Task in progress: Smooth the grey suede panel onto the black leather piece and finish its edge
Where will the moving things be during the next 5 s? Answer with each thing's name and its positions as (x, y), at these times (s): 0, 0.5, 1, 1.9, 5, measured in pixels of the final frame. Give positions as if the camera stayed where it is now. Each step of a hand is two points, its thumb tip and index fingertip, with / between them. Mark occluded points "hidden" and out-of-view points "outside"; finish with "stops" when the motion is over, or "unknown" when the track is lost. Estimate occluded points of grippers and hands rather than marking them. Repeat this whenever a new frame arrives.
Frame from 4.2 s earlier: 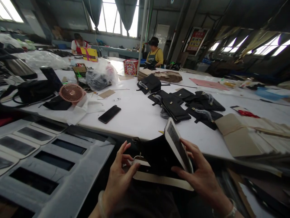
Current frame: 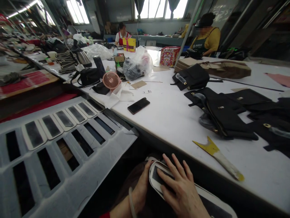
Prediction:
black leather piece with cream-edged grey suede panel: (188, 197) (193, 201) (191, 196) (195, 199) (192, 195)
right hand: (165, 185)/(155, 170) (160, 179)/(158, 170) (162, 180)/(157, 168) (162, 181)/(156, 167) (215, 209)/(209, 205)

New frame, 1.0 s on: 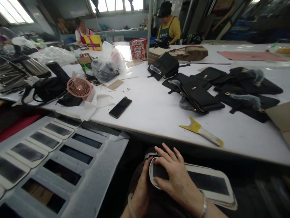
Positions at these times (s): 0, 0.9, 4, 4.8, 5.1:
right hand: (161, 177)/(154, 167) (162, 178)/(153, 166) (211, 180)/(206, 178) (241, 187)/(217, 176) (244, 189)/(219, 177)

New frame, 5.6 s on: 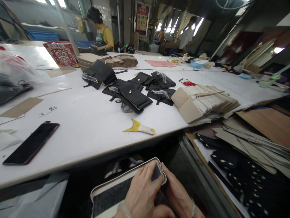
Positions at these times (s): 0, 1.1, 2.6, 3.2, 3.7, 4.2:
black leather piece with cream-edged grey suede panel: (128, 191) (129, 193) (131, 187) (133, 180) (132, 187) (132, 192)
left hand: outside/(167, 175) (160, 186)/(159, 172) (140, 168)/(144, 170) (142, 167)/(147, 170) (144, 170)/(147, 173) (145, 172)/(146, 177)
right hand: (162, 164)/(153, 163) (151, 169)/(149, 167) unknown

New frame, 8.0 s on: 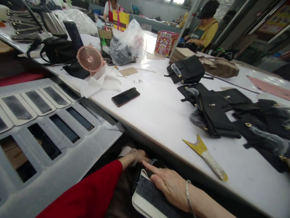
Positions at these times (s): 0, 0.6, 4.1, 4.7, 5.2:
black leather piece with cream-edged grey suede panel: (161, 200) (177, 213) (167, 199) outside (170, 200)
left hand: (154, 155)/(150, 159) (160, 183)/(156, 184) outside outside (130, 191)/(132, 192)
right hand: (151, 175)/(144, 162) (200, 208)/(183, 191) outside outside outside

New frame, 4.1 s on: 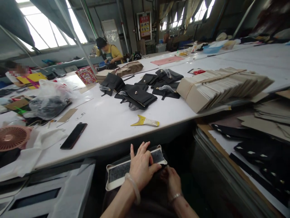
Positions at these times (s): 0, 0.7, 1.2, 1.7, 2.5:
left hand: (158, 167)/(152, 166) (146, 169)/(150, 169) (122, 195)/(125, 194) (124, 177)/(127, 169) (124, 177)/(128, 170)
right hand: (168, 166)/(164, 169) (157, 186)/(153, 172) (148, 186)/(147, 173) (137, 191)/(135, 177) (125, 198)/(122, 185)

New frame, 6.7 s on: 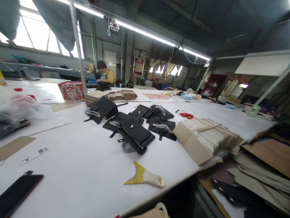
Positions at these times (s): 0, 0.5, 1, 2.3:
yellow scraper with taped handle: (145, 177) (143, 177) (166, 169) hidden

